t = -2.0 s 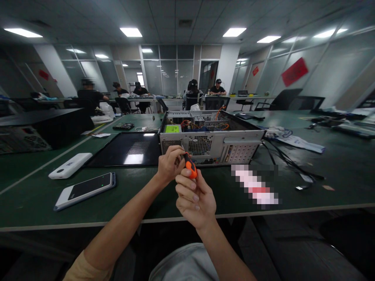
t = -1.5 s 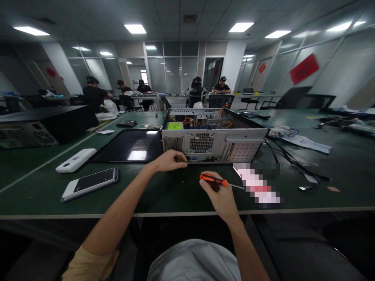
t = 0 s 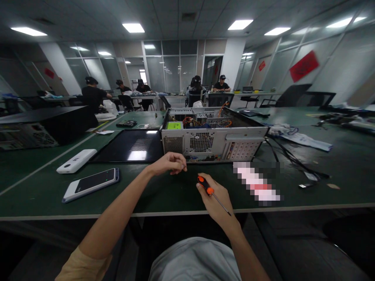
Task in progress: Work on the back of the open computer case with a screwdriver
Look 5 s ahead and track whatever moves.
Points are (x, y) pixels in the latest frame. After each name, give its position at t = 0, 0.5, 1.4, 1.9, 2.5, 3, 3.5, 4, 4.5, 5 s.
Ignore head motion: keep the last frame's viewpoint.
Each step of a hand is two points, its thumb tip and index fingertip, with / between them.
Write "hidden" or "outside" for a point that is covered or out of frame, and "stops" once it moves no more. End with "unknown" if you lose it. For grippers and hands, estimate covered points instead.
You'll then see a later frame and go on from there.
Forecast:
orange and black screwdriver: (212, 194) (212, 194) (213, 182) (196, 177) (195, 177) (194, 177) (194, 178) (195, 174) (192, 174) (193, 171)
small metal screw: (185, 169) (181, 165) (183, 158) (179, 155) (182, 156) (181, 160) (181, 161) (180, 155) (180, 153) (181, 151)
left hand: (185, 169)/(184, 167) (180, 164)/(179, 161) (179, 157)/(180, 154) (176, 157)/(175, 154) (178, 159)/(178, 156) (178, 160)/(179, 156) (179, 160)/(180, 158) (180, 157)/(180, 154) (180, 155)/(180, 152) (181, 151)/(182, 151)
right hand: (200, 183)/(197, 176) (199, 183)/(197, 176) (201, 184)/(199, 185) (198, 187)/(197, 186) (198, 187)/(197, 188) (197, 188)/(197, 189) (198, 188)/(197, 189) (202, 184)/(199, 179) (195, 186)/(195, 178) (196, 187)/(189, 180)

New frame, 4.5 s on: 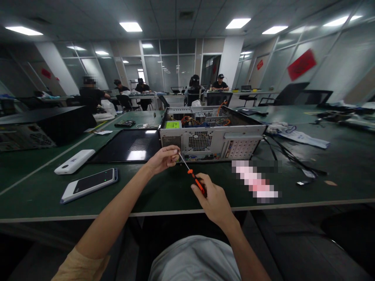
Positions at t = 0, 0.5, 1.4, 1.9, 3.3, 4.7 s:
orange and black screwdriver: (191, 173) (191, 170) (188, 173) (188, 174) (186, 179) (164, 182)
small metal screw: (179, 152) (179, 150) (181, 153) (181, 154) (182, 157) (163, 162)
left hand: (178, 153)/(179, 151) (180, 150)/(180, 150) (182, 151)/(184, 155) (182, 152)/(184, 157) (188, 163)/(187, 170) (166, 176)/(161, 184)
right hand: (194, 185)/(194, 177) (195, 186)/(188, 179) (186, 198)/(181, 185) (188, 198)/(182, 183) (185, 200)/(183, 184) (159, 198)/(161, 185)

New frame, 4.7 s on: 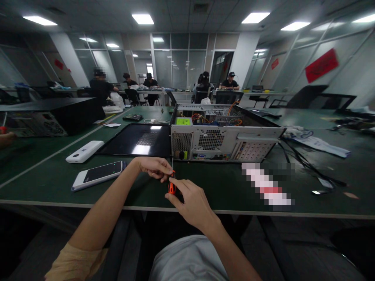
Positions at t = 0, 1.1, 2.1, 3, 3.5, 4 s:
left hand: (175, 173)/(168, 180) (177, 172)/(169, 178) (178, 167)/(180, 169) (178, 165)/(180, 164) stops
right hand: (166, 195)/(168, 182) (165, 194)/(165, 181) (169, 196)/(162, 188) (169, 194)/(162, 188) (166, 195)/(168, 184) (166, 193)/(172, 188)

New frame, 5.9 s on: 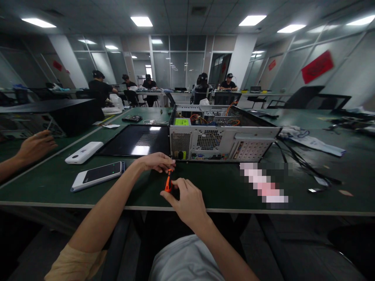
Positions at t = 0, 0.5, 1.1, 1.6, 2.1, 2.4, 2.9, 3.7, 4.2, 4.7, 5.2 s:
right hand: (162, 192)/(171, 187) (164, 191)/(171, 187) (164, 193)/(164, 187) (162, 195)/(160, 185) (161, 195)/(155, 184) (159, 197)/(156, 190) (156, 196)/(155, 182) (153, 195)/(153, 188) (155, 194)/(156, 180) (156, 197)/(154, 186) (156, 195)/(155, 184)

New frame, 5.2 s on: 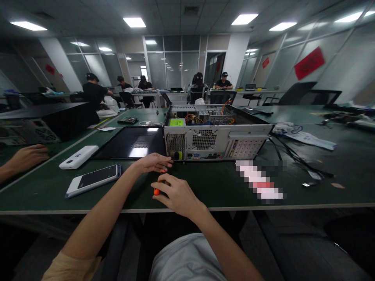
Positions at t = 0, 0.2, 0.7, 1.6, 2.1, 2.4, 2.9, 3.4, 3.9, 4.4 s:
right hand: (153, 197)/(151, 186) (154, 196)/(150, 190) (154, 196)/(156, 183) (154, 199)/(154, 189) (156, 197)/(151, 181) (157, 196)/(151, 183) (161, 196)/(151, 184) (156, 197)/(156, 189) stops

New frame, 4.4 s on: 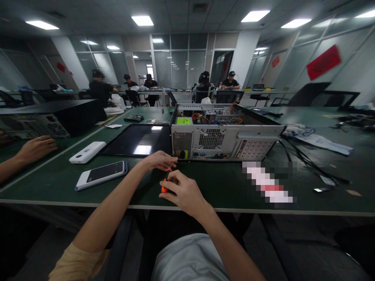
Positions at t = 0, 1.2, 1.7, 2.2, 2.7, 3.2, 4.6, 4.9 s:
right hand: (159, 196)/(161, 183) (160, 196)/(163, 186) (160, 195)/(157, 187) (160, 197)/(159, 189) (159, 194)/(161, 186) (162, 194)/(161, 194) (160, 199)/(159, 186) (160, 196)/(161, 189)

